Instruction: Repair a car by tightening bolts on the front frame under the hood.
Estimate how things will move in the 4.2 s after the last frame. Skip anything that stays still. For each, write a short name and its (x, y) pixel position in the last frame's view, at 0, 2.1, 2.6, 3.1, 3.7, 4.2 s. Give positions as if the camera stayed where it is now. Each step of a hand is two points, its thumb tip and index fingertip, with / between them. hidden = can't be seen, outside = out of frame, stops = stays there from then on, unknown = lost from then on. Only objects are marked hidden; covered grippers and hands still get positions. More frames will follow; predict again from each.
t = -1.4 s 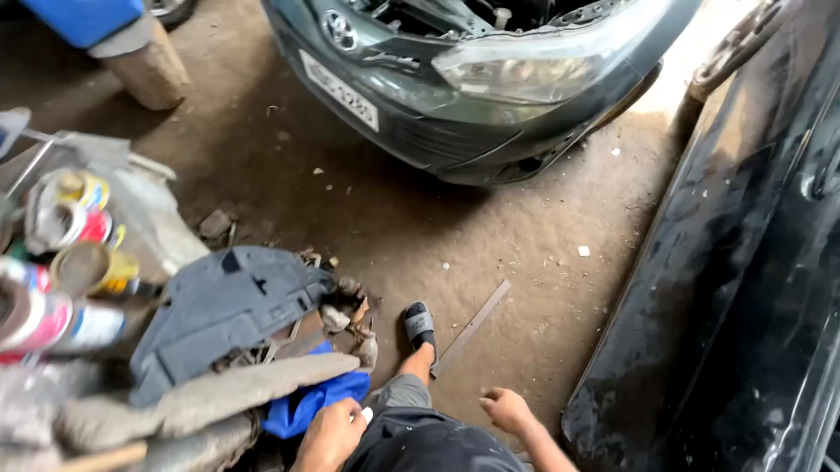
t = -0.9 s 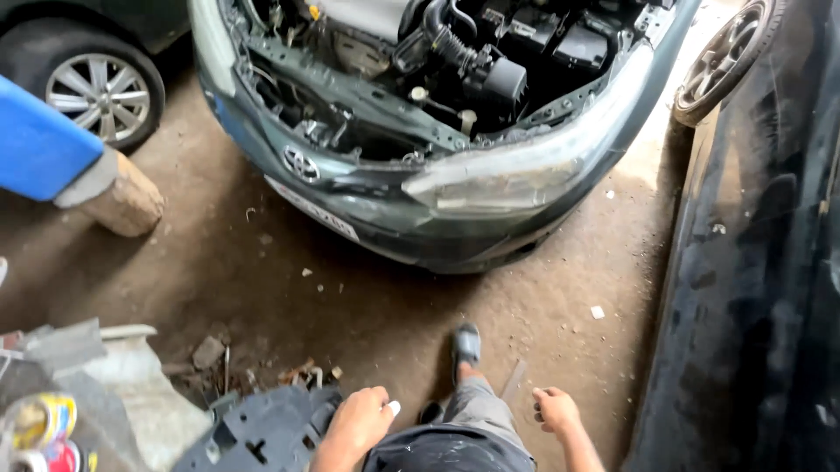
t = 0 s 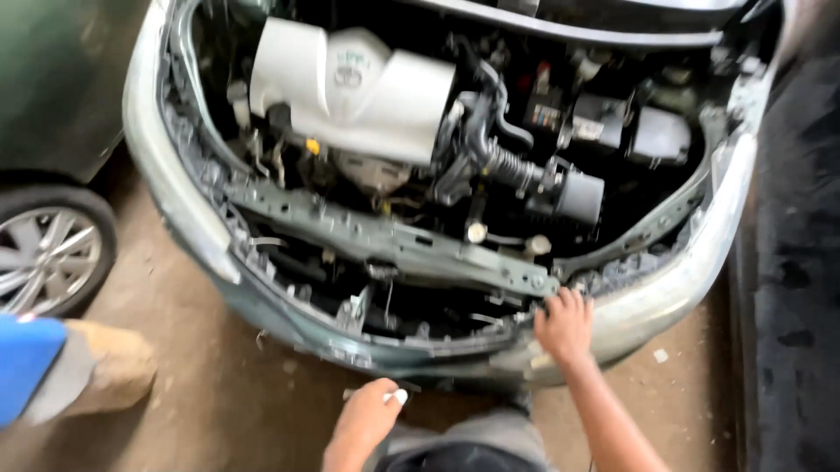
right hand: (541, 311)/(550, 297) (585, 23)/(589, 16) (574, 5)/outside (539, 9)/(548, 2) (504, 1)/outside (459, 82)/(459, 77)

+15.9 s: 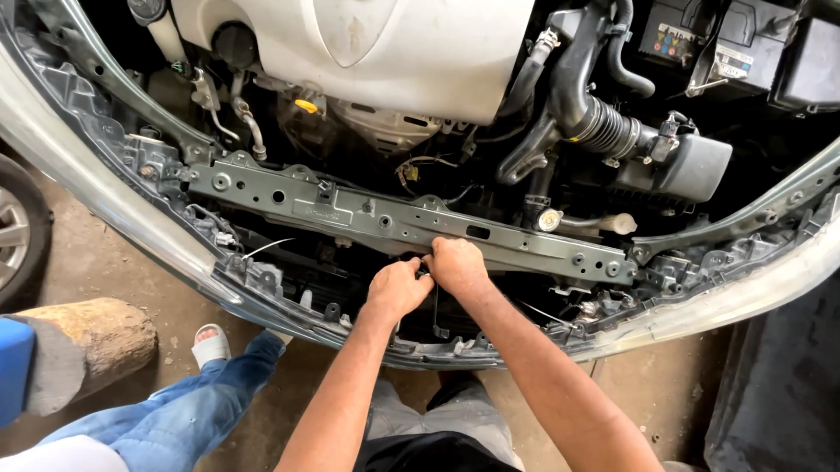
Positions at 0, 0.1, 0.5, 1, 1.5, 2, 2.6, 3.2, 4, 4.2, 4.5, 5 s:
left hand: (429, 279)/(418, 261) (427, 279)/(417, 259) (428, 278)/(420, 258) (432, 272)/(419, 252) (432, 274)/(421, 251) (434, 274)/(418, 251) (434, 269)/(422, 253) (430, 272)/(422, 265) (419, 272)/(411, 265) (427, 268)/(414, 258) (429, 261)/(420, 250) (414, 269)/(400, 258)
right hand: (425, 259)/(441, 256) (426, 258)/(442, 255) (426, 260)/(440, 256) (444, 282)/(439, 258) (432, 281)/(434, 257) (439, 280)/(435, 253) (437, 278)/(434, 255) (444, 290)/(445, 268) (566, 265)/(562, 254) (546, 294)/(542, 283) (531, 322)/(531, 311) (555, 324)/(553, 307)

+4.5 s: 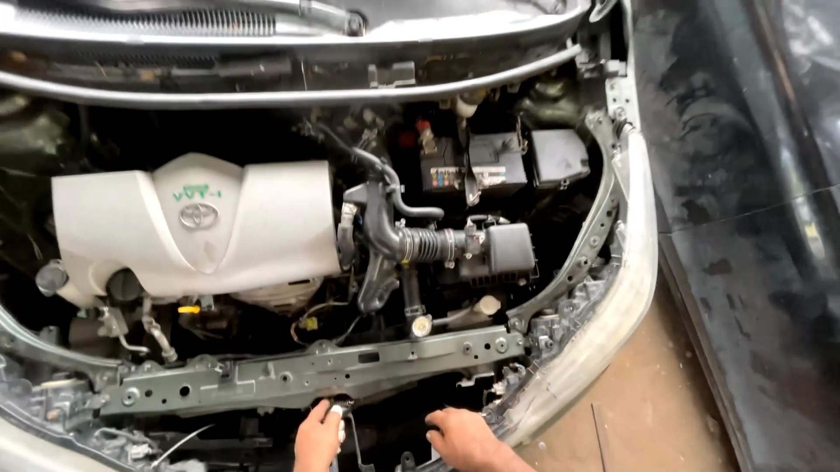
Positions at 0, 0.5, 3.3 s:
right hand: (431, 434)/(432, 421) (477, 420)/(474, 402) outside

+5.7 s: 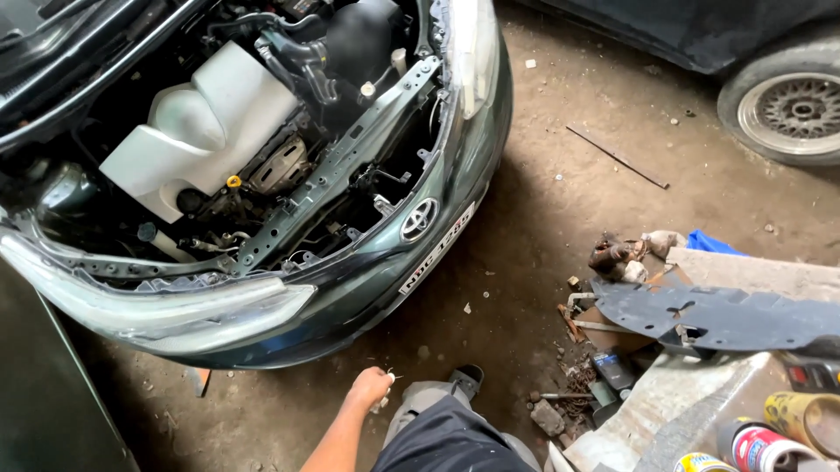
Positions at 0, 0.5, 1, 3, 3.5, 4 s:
T-handle socket wrench: hidden hidden (484, 264) outside outside outside
left hand: (391, 375)/(388, 380) (383, 373)/(386, 379) (351, 222)/(354, 223) unknown

